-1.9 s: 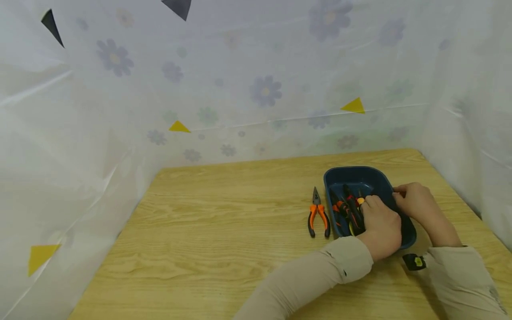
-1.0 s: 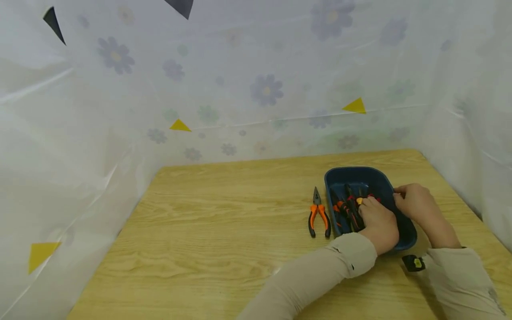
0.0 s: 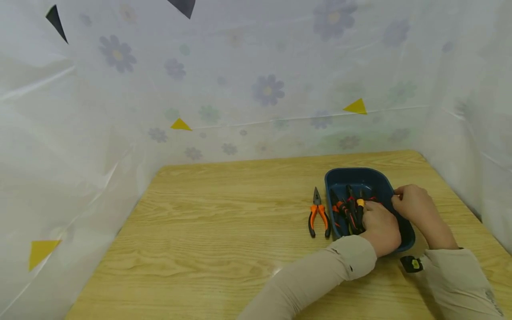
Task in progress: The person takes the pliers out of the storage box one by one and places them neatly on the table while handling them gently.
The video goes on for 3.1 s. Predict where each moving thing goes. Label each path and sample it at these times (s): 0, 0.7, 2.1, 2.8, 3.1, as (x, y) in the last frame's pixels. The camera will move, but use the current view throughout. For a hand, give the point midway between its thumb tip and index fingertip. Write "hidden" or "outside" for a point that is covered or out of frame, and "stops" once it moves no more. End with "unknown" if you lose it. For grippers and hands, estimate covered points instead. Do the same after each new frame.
left hand: (388, 219) (391, 225) (378, 228) (372, 214) (373, 217)

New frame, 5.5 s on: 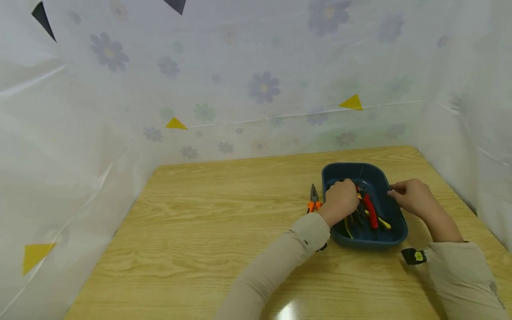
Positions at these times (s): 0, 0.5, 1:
left hand: (356, 198) (363, 201) (373, 208)

